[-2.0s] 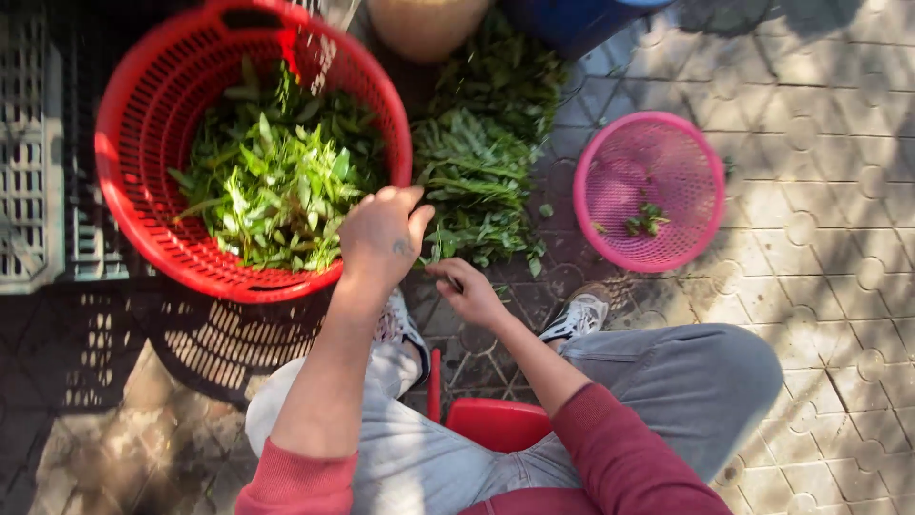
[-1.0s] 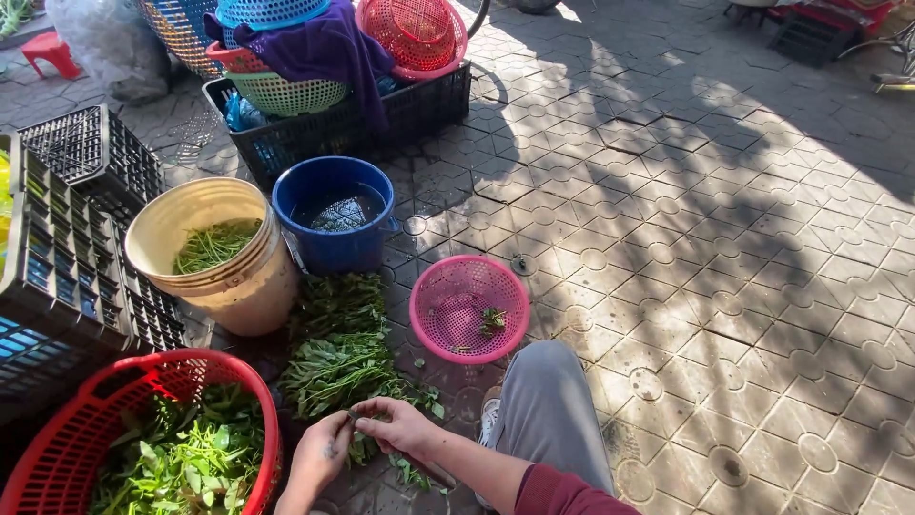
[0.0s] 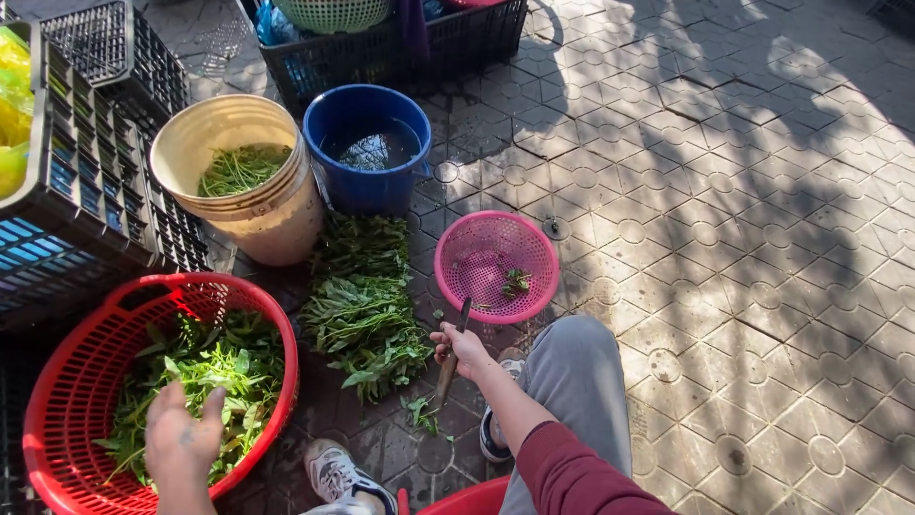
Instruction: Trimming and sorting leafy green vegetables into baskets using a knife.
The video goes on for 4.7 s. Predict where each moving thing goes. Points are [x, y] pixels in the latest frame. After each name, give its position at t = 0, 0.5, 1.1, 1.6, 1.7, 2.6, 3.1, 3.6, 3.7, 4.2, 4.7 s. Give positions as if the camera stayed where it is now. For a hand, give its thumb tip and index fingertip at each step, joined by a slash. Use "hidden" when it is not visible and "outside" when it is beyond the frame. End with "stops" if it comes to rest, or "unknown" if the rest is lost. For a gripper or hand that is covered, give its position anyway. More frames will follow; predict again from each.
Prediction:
knife with wooden handle: [452, 353] [444, 334] [420, 334] [413, 345] [419, 347] [448, 334] [429, 345] [424, 355] [418, 367] [462, 341] [442, 354]
leafy green sprig: hidden hidden [389, 345] [377, 363] [368, 364] [392, 348] [388, 355] [387, 367] [382, 367] [316, 397] hidden
left hand: [218, 384]/[172, 380] [298, 379]/[276, 360] [304, 370]/[286, 351] [320, 376]/[311, 357] [320, 374]/[315, 356] [403, 452]/[401, 405] [380, 357]/[384, 352] [372, 362]/[376, 367] [369, 360]/[368, 366] [301, 362]/[314, 378] [247, 360]/[236, 369]
right hand: [443, 323]/[436, 330] [425, 335]/[424, 329] [405, 337]/[403, 336] [390, 347]/[393, 350] [393, 343]/[394, 343] [428, 313]/[430, 312] [409, 328]/[408, 329] [417, 307]/[394, 336] [398, 324]/[386, 342] [481, 287]/[474, 303] [435, 492]/[429, 492]

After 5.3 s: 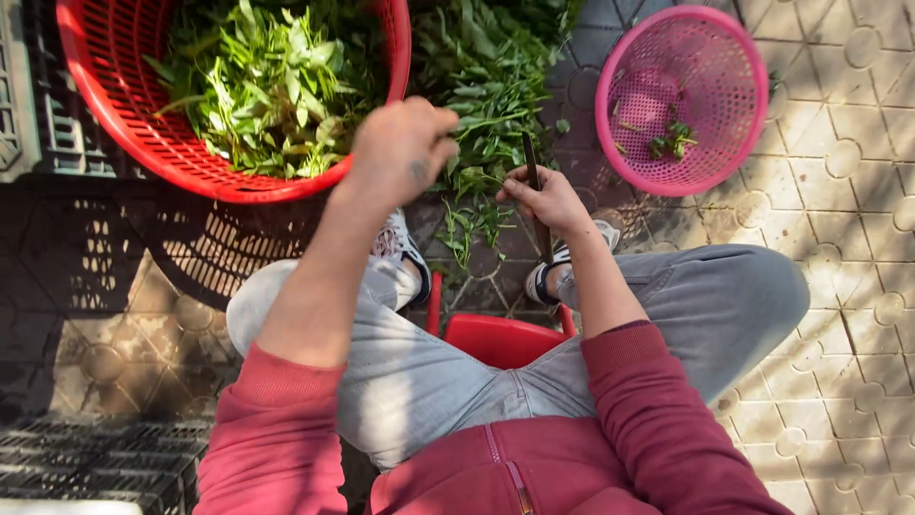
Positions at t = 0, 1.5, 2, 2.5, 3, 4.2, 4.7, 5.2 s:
knife with wooden handle: [536, 197] [480, 241] [568, 193] [515, 225] [562, 194] [596, 143] [568, 164] [544, 182]
leafy green sprig: hidden [463, 236] [502, 197] [480, 167] [507, 194] hidden hidden hidden
leafy green sprig: hidden hidden hidden hidden hidden hidden [463, 248] [498, 204]
right hand: [507, 181]/[506, 185] [479, 247]/[483, 244] [535, 178]/[533, 170] [513, 156]/[491, 151] [613, 130]/[599, 125] [578, 129]/[584, 126] [465, 257]/[468, 239] [510, 191]/[517, 173]

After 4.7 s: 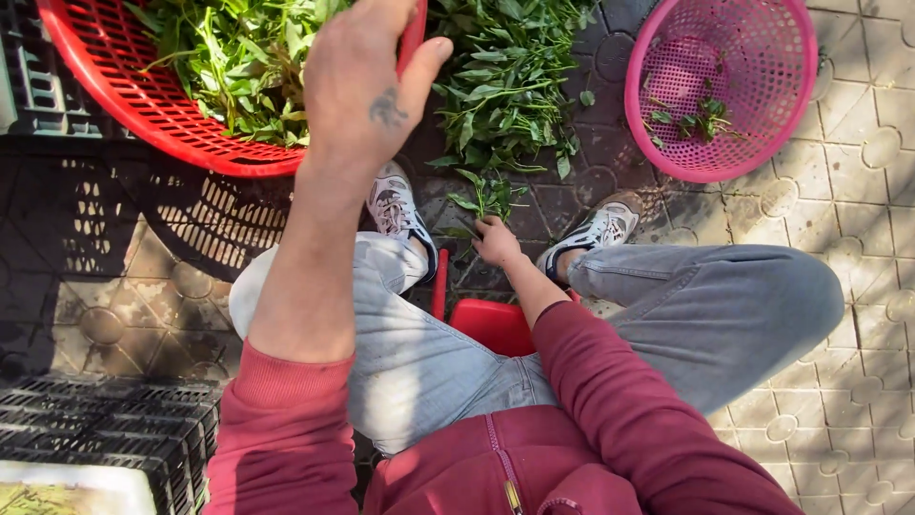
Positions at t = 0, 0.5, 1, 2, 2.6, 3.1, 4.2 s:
knife with wooden handle: [591, 154] [563, 170] [591, 188] [589, 185] [562, 156] [616, 162] [633, 167]
leafy green sprig: [469, 226] [511, 191] [498, 103] hidden hidden hidden hidden
leafy green sprig: hidden hidden hidden hidden [493, 170] [535, 133] [495, 147]
left hand: [442, 38]/[404, 40] [513, 137]/[509, 145] [480, 102]/[478, 115] [351, 57]/outside [423, 92]/[404, 36] [493, 150]/[486, 142] [492, 102]/[489, 131]
right hand: [470, 237]/[474, 217] [525, 178]/[533, 159] [629, 130]/[588, 115] [601, 150]/[587, 156] [540, 146]/[544, 153] [615, 114]/[609, 131] [718, 114]/[694, 104]

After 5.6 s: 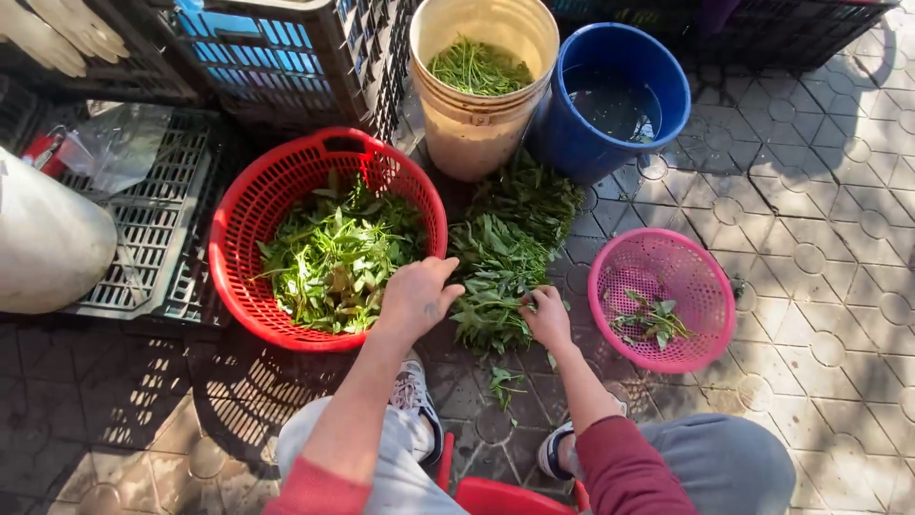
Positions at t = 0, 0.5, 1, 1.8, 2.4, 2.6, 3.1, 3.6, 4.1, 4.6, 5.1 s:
knife with wooden handle: [532, 303] [557, 310] [548, 318] [539, 372] [559, 346] [543, 326] [566, 343] [553, 356] [534, 363] [604, 335] [595, 327]
leafy green sprig: [503, 308] [516, 312] [514, 319] [520, 357] hidden hidden hidden hidden hidden hidden hidden
leafy green sprig: hidden hidden hidden hidden hidden [510, 328] [505, 337] [516, 349] [511, 335] [507, 342] hidden
left hand: [464, 289]/[456, 266] [438, 263]/[436, 250] [505, 310]/[499, 308] [530, 342]/[526, 345] [411, 270]/[389, 240] [434, 284]/[417, 252] [462, 313]/[466, 290] [508, 341]/[503, 334] [498, 321]/[506, 329] [490, 312]/[492, 335] [374, 245]/[354, 223]
right hand: [521, 307]/[526, 303] [535, 306]/[542, 297] [531, 318]/[539, 303] [560, 308]/[555, 317] [550, 329]/[554, 324] [533, 326]/[539, 317] [547, 319]/[548, 322] [536, 328]/[540, 332] [532, 322]/[528, 315] [653, 304]/[631, 308] [616, 298]/[602, 305]

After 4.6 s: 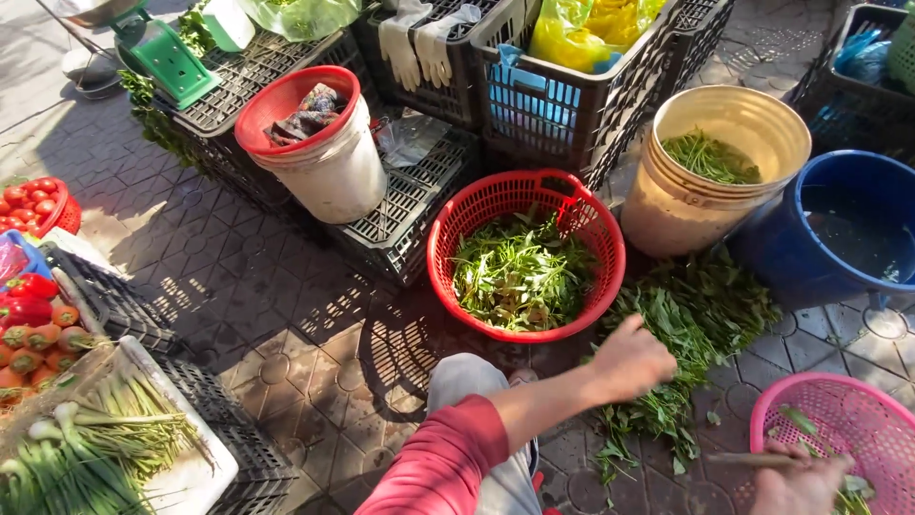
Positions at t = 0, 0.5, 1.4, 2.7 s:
knife with wooden handle: [765, 461] [755, 449] [754, 448] [741, 445]
left hand: [653, 358]/[647, 379] [572, 258]/[561, 235] [604, 340]/[600, 317] [606, 346]/[604, 324]
right hand: [850, 455]/[815, 447] [795, 431]/[774, 428] [795, 426]/[780, 423] [782, 422]/[770, 419]

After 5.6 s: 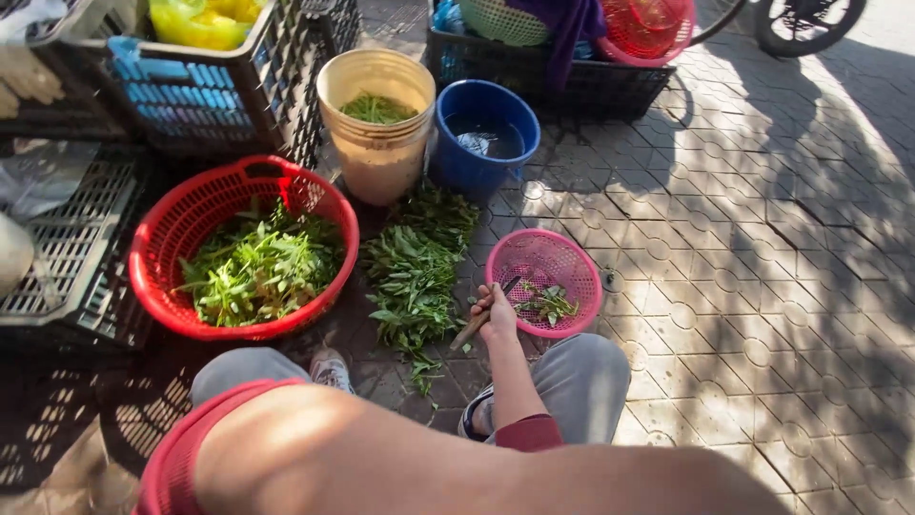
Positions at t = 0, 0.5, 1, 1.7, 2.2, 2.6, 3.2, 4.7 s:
knife with wooden handle: [483, 315] [494, 313] [455, 329] [479, 339] [446, 369] [417, 363] [433, 318] [418, 339]
leafy green sprig: hidden hidden hidden hidden [425, 385] [415, 383] [402, 327] hidden
right hand: [495, 283]/[488, 288] [498, 286]/[492, 288] [474, 289]/[472, 289] [475, 313]/[477, 318] [434, 379]/[433, 377] [418, 374]/[424, 369] [409, 313]/[408, 312] [412, 351]/[415, 349]

